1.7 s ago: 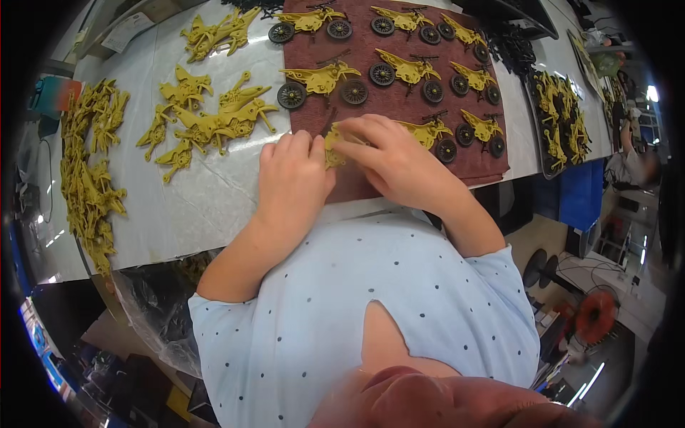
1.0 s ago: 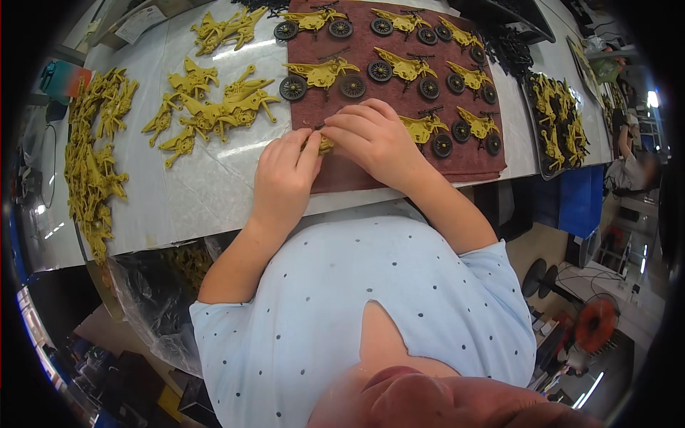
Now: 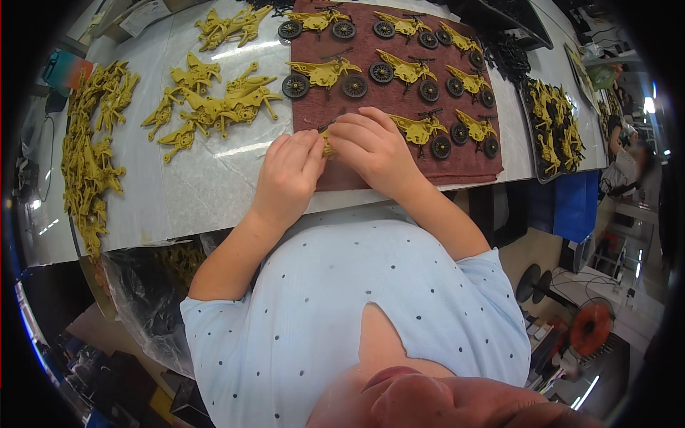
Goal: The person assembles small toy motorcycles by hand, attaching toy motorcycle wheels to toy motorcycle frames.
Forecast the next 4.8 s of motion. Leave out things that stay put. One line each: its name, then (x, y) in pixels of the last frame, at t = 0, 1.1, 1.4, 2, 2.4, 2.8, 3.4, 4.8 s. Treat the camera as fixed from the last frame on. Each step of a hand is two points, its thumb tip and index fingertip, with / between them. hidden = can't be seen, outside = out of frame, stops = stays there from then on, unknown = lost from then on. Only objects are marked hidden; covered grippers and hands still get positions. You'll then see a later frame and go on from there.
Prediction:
yellow toy motorcycle: (327, 142) (333, 144) (337, 151) (349, 154) (354, 145) (364, 120) (388, 121) (411, 122)
left hand: (319, 161)/(321, 138) (314, 162)/(321, 145) (320, 175)/(326, 167) (343, 176)/(333, 144) (342, 164)/(336, 137) (333, 104)/(337, 102) (363, 147)/(376, 110) (391, 142)/(404, 110)
right hand: (340, 153)/(335, 139) (344, 180)/(342, 143) (359, 146)/(360, 115) (361, 161)/(354, 132) (365, 155)/(360, 129) (410, 102)/(384, 71) (383, 147)/(384, 110) (414, 130)/(425, 108)

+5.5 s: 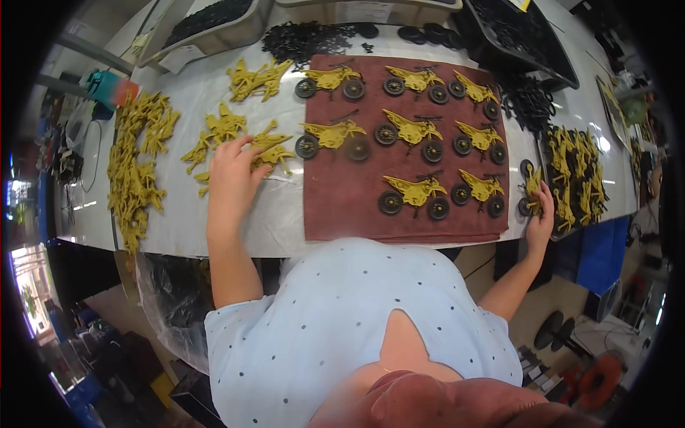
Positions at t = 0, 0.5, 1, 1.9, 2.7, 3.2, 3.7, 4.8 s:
yellow toy motorcycle: (415, 193) (415, 193) (415, 193) (411, 194) (407, 193) (413, 192) (411, 188) (414, 175)
yellow motorcycle frame half: (263, 157) (265, 152) (385, 176) (418, 190) (412, 190) (418, 190) (415, 187) (419, 173)
left hand: (262, 165)/(257, 143) (267, 162)/(268, 139) (364, 182)/(378, 148) (386, 209)/(401, 181) (386, 213)/(398, 182) (399, 201)/(401, 178) (398, 195)/(405, 175) (395, 190)/(409, 169)
right hand: (538, 213)/(536, 191) (544, 207)/(543, 179) (440, 187)/(436, 156) (417, 197)/(433, 174) (418, 210)/(426, 185) (420, 215)/(422, 183) (421, 191)/(423, 181) (412, 209)/(425, 199)

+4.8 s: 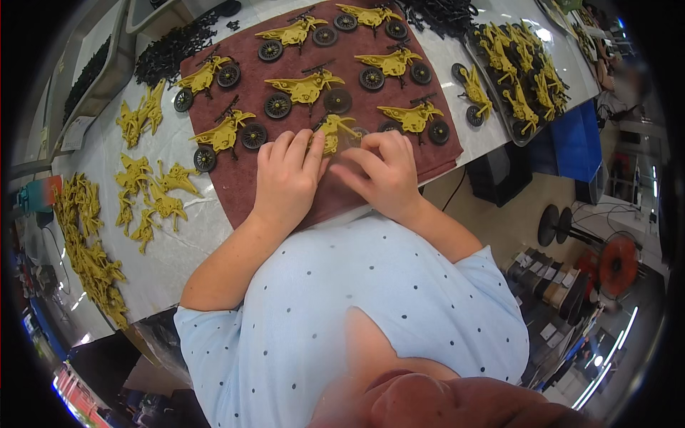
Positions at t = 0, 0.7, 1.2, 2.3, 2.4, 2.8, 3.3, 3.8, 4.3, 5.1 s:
yellow toy motorcycle: (330, 135) (327, 135) (337, 155) (330, 149) (328, 145) (335, 155) (335, 157) (336, 176) (332, 181) (336, 158)
yellow motorcycle frame half: (330, 133) (327, 132) (336, 152) (329, 149) (328, 146) (334, 158) (335, 156) (335, 175) (331, 179) (335, 159)
left hand: (317, 160)/(320, 132) (317, 159)/(317, 134) (321, 170)/(325, 145) (302, 143)/(311, 127) (301, 147)/(304, 127) (320, 168)/(320, 141) (292, 153)/(304, 108) (323, 196)/(324, 169) (312, 190)/(314, 177) (323, 171)/(323, 149)
right hand: (343, 172)/(350, 157) (341, 171)/(354, 143) (335, 173)/(337, 136) (358, 162)/(346, 151) (373, 139)/(371, 107) (347, 174)/(355, 136) (358, 134)/(343, 138) (345, 144)/(340, 174) (338, 150)/(335, 176) (344, 171)/(354, 144)

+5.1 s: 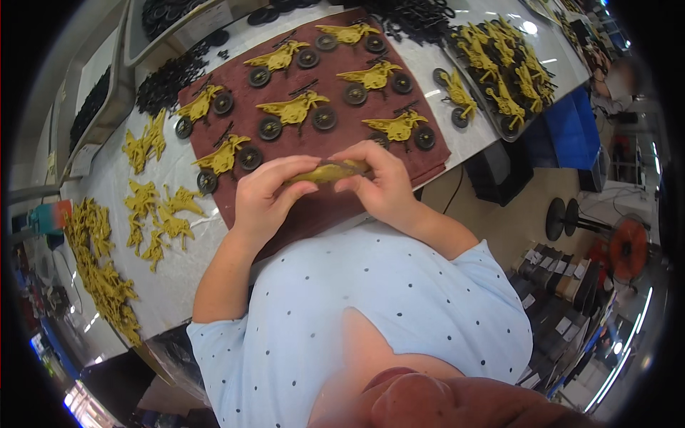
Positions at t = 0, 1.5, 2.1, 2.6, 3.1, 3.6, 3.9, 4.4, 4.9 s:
yellow toy motorcycle: (326, 172) (459, 100) stops
yellow motorcycle frame half: (326, 173) (462, 99) stops
yellow motorcycle frame half: (180, 201) (180, 201) (180, 201) (185, 192) (253, 184) (426, 131) (421, 129) (406, 113) (402, 124)
small white strip: hidden (198, 224) (241, 317) hidden hidden hidden hidden hidden hidden
left hand: (312, 185)/(311, 165) (182, 224)/(177, 208) (229, 317)/(225, 306) (183, 200)/(177, 171) (219, 206)/(223, 170) (391, 156)/(406, 122) (382, 150)/(406, 111) (382, 125)/(390, 98) (381, 143)/(387, 121)
right hand: (333, 184)/(340, 158) (480, 108)/(504, 100) (463, 102)/(467, 92) (465, 120)/(465, 112) (383, 150)/(367, 122) (405, 131)/(401, 112) (414, 130)/(409, 111) (405, 102)/(412, 83) (398, 127)/(409, 113)

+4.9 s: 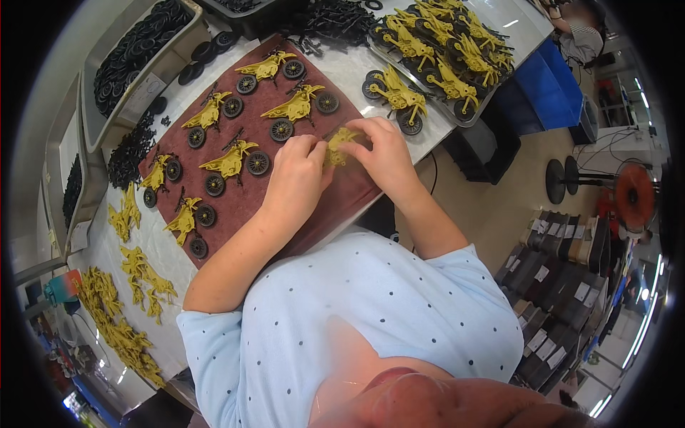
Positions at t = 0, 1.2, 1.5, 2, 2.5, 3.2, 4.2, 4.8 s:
yellow toy motorcycle: (337, 150) (340, 150) (342, 147) (334, 143) (331, 137) (332, 138) (329, 203) (318, 203)
yellow motorcycle frame half: (337, 146) (340, 148) (341, 143) (333, 141) (333, 134) (335, 134) (330, 195) (319, 194)
left hand: (325, 168)/(325, 145) (329, 168)/(329, 142) (330, 167)/(332, 139) (323, 153)/(324, 132) (323, 150)/(325, 130) (322, 151)/(323, 136) (307, 220)/(315, 183) (300, 220)/(303, 183)
right hand: (340, 147)/(350, 128) (351, 167)/(343, 137) (353, 163)/(338, 139) (341, 151)/(334, 132) (339, 141)/(334, 130) (339, 146)/(333, 126) (330, 219)/(332, 182) (325, 229)/(324, 175)

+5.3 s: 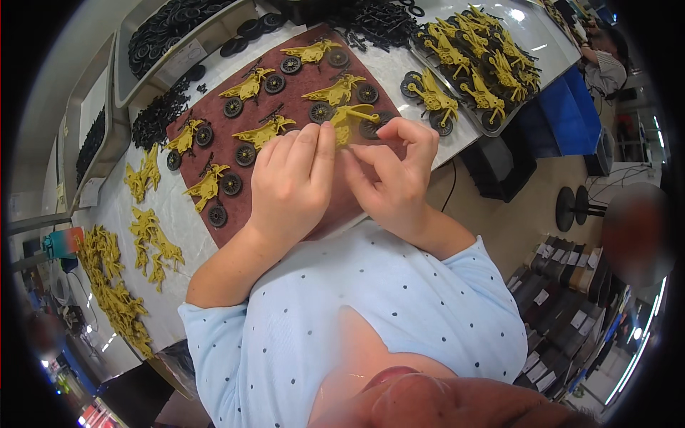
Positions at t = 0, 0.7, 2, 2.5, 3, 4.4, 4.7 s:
yellow toy motorcycle: (342, 124) (367, 151) (328, 160) (330, 166) (334, 170) (348, 161) (429, 91)
yellow motorcycle frame half: (342, 122) (366, 148) (328, 161) (330, 168) (334, 170) (348, 160) (429, 90)
left hand: (322, 157)/(325, 125) (345, 176)/(346, 142) (311, 171)/(306, 145) (313, 174)/(306, 152) (320, 189)/(334, 163) (318, 183)/(334, 159) (334, 183)/(359, 159)
right hand: (346, 161)/(356, 150) (372, 173)/(384, 123) (381, 156)/(368, 108) (339, 174)/(342, 147) (353, 146)/(338, 155) (373, 171)/(357, 144) (445, 101)/(447, 91)

